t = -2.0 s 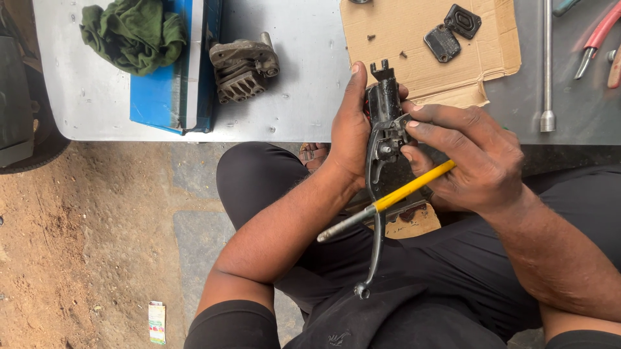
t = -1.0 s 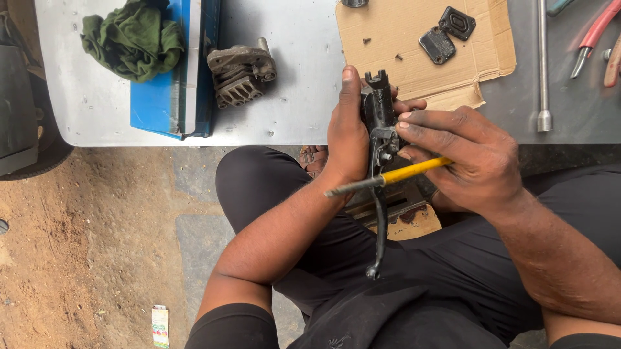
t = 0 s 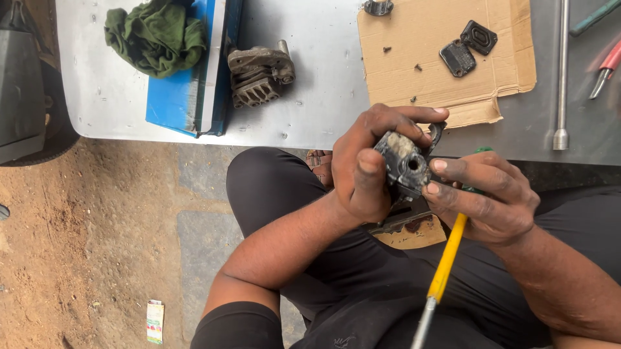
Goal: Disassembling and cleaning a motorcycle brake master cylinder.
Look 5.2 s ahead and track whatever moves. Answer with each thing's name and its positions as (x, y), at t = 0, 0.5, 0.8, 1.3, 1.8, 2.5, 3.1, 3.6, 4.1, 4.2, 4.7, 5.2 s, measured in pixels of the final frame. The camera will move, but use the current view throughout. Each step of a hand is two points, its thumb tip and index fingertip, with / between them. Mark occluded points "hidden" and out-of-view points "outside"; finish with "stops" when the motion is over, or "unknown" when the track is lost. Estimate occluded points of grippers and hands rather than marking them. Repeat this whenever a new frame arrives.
black brake master cylinder with lever: (406, 167) (403, 155) (400, 140) (398, 139) (364, 113) (347, 102) (352, 94) (425, 63) (380, 62) (356, 71) (369, 77) (377, 62)
yellow screwdriver with green handle: (450, 250) (449, 235) (452, 211) (449, 196) (493, 153) (478, 88) (415, 194) (575, 149) (482, 137) (461, 135) outside outside
small black brake light switch: hidden hidden hidden hidden (490, 99) (448, 53) stops
left hand: (368, 162)/(415, 139) (360, 119)/(415, 121) (370, 74)/(435, 96) (371, 73)/(435, 91) (316, 51)/(374, 64) (273, 50)/(356, 45) (280, 50)/(351, 50) (320, 38)/(351, 45) (290, 66)/(381, 18) (269, 72)/(354, 23) (293, 60)/(380, 63) (308, 34)/(389, 30)
right hand: (420, 191)/(428, 190) (420, 183)/(427, 171) (415, 175)/(427, 149) (413, 166)/(425, 142) (474, 106)/(498, 82) (479, 77)/(485, 63) (389, 199)/(390, 167) (486, 176)/(450, 154) (447, 152)/(404, 145) (418, 148)/(388, 147) outside (595, 33)/(609, 16)

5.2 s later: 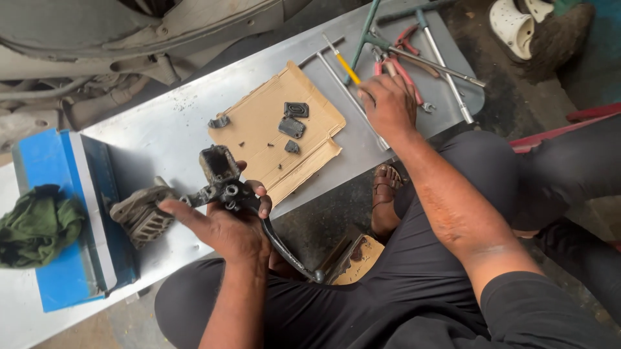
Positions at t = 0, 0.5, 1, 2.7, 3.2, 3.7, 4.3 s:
black brake master cylinder with lever: (231, 190) (232, 185) (229, 189) (231, 171) (222, 169) (246, 163) (249, 168)
yellow screwdriver with green handle: (351, 74) (339, 86) stops
T-handle socket wrench with green grip: (409, 56) (409, 56) (396, 43) (347, 56) stops
T-handle socket wrench with dark teal grip: (441, 60) (441, 60) (441, 60) hidden hidden (350, 74) (332, 76)
left hand: (160, 207)/(231, 162) (167, 199)/(235, 161) (165, 189)/(230, 165) (187, 165)/(241, 144) (186, 162)/(237, 168) (207, 153)/(253, 152) (208, 157)/(260, 152)
right hand: (365, 94)/(364, 83) (369, 48)/(351, 23) (332, 48)/(323, 23) unknown

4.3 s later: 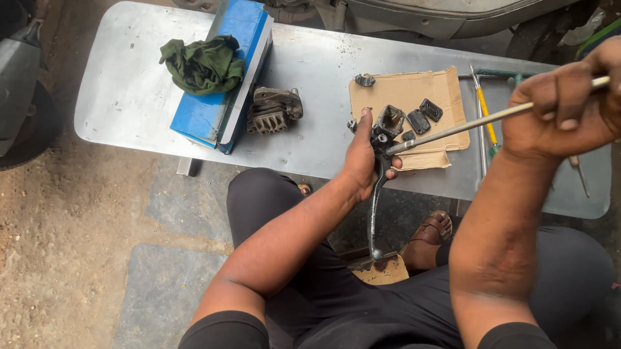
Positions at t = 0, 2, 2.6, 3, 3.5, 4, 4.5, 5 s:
black brake master cylinder with lever: (383, 139) (377, 129) (368, 137) (371, 136) (367, 133) (366, 142) (364, 144) (379, 148)
T-handle socket wrench with dark teal grip: (505, 113) outside (582, 116) (569, 145) (569, 145) hidden hidden hidden
small silver open-end spanner: (550, 176) (550, 176) (550, 176) (550, 176) (534, 173) (486, 176) (407, 182) (420, 174)
left hand: (365, 109)/(397, 133) (366, 93)/(389, 118) (359, 102)/(382, 129) (359, 99)/(386, 126) (354, 98)/(383, 125) (340, 110)/(384, 117) (334, 123)/(376, 120) (343, 133)/(391, 129)
right hand: outside/(614, 95) outside (576, 117)/(583, 111) (533, 185)/(536, 170) (521, 193)/(533, 190) unknown

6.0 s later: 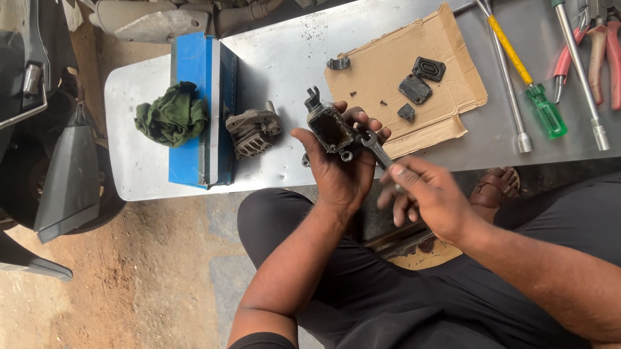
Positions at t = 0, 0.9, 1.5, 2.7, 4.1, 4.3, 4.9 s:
black brake master cylinder with lever: (335, 134) (374, 153) (340, 132) (340, 132) (346, 126) (349, 131) (360, 143)
small silver open-end spanner: (384, 158) (420, 151) (375, 182) (391, 162) (390, 176) (386, 171) (393, 180)
left hand: (291, 134)/(344, 108) (344, 110)/(400, 133) (292, 135)/(344, 100) (298, 141)/(351, 96) (309, 127)/(351, 101) (316, 134)/(353, 103) (335, 153)/(361, 104)
right hand: (399, 169)/(386, 178) (429, 151)/(430, 147) (379, 197)/(368, 203) (385, 185)/(381, 188) (387, 179)/(371, 187) (382, 176)/(367, 185) (388, 173)/(368, 185)

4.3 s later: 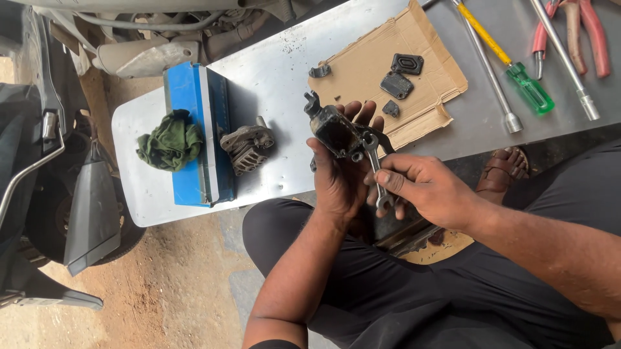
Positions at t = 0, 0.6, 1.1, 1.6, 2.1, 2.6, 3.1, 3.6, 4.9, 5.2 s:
black brake master cylinder with lever: (340, 136) (350, 146) (343, 135) (380, 163) (349, 139) (352, 145) (343, 152) (357, 165) (348, 182) (348, 190)
small silver open-end spanner: (376, 171) (376, 179) (395, 155) (389, 182) (401, 191) (381, 183) (386, 163) (394, 153) (393, 175) (399, 204)
left hand: (306, 143)/(341, 107) (324, 159)/(348, 108) (320, 147)/(348, 114) (361, 123)/(380, 144) (304, 132)/(351, 115) (322, 156)/(345, 108) (323, 168)/(338, 118) (338, 185)/(352, 140) (329, 205)/(350, 166) (323, 213)/(345, 177)
right hand: (380, 175)/(368, 186) (383, 172)/(366, 186) (400, 166)/(390, 161) (411, 193)/(399, 173) (404, 193)/(390, 191) (385, 183)/(368, 185) (389, 176)/(378, 171) (421, 165)/(405, 153) (413, 192)/(408, 169) (402, 203)/(377, 197)

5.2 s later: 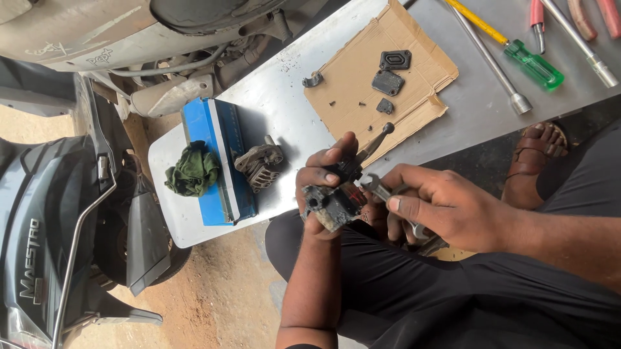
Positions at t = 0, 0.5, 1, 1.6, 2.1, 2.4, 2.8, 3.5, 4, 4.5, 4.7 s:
black brake master cylinder with lever: (337, 197) (345, 201) (349, 199) (348, 206) (350, 203) (357, 197) (338, 203) (348, 210) (347, 198) (324, 172) (279, 170)
small silver open-end spanner: (393, 204) (395, 206) (384, 183) (395, 206) (385, 184) (384, 175) (389, 211) (396, 212) (385, 185) (362, 178) (437, 71)
left hand: (314, 221)/(333, 184) (328, 218)/(340, 188) (334, 220)/(347, 184) (329, 227)/(344, 192) (332, 229)/(347, 189) (344, 220)/(355, 180) (314, 229)/(334, 191) (329, 232)/(343, 197) (342, 206)/(345, 180) (300, 194)/(313, 152) (241, 185)/(284, 144)
right hand: (394, 202)/(372, 199) (394, 204)/(375, 207) (402, 193)/(400, 179) (394, 206)/(383, 208) (403, 188)/(401, 182) (404, 183)/(403, 173) (390, 213)/(366, 202) (389, 198)/(382, 220) (384, 199)/(380, 183) (391, 174)/(372, 160) (460, 85)/(453, 71)

